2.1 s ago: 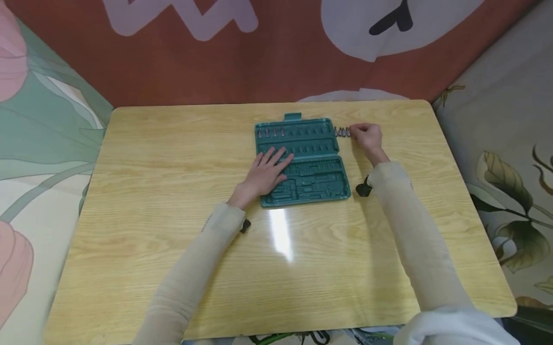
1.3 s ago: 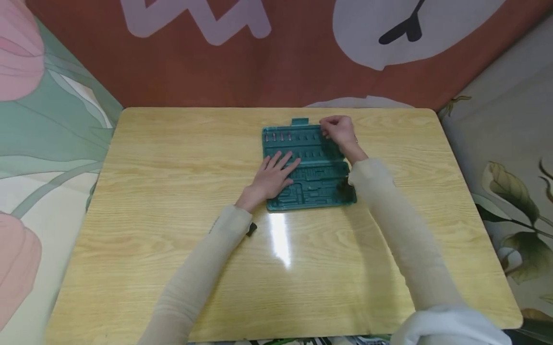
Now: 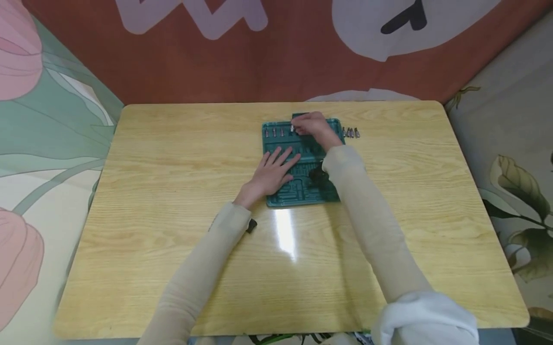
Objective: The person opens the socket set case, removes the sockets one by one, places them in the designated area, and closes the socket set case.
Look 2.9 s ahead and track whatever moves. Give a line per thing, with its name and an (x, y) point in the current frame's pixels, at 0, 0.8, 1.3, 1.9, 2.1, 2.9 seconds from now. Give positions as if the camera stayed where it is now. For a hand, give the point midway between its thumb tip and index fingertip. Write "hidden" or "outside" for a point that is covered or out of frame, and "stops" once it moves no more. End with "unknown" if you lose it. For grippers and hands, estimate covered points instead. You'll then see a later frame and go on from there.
small metal socket: (292, 127) (309, 130) (341, 130) (363, 133) (362, 133) hidden
right hand: (294, 120) (311, 122) (342, 121) (366, 127) (365, 127) unknown

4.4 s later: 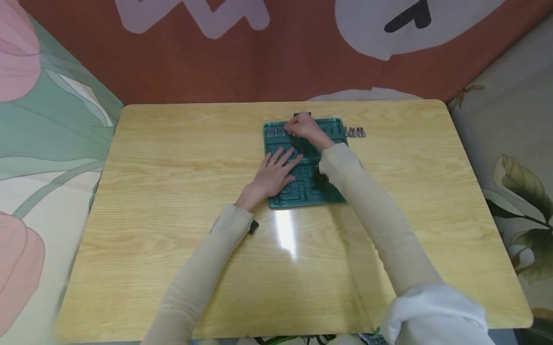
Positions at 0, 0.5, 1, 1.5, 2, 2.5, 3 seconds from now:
small metal socket: (283, 132) (284, 131) (286, 131) (304, 131) (324, 131) (371, 129) (371, 132)

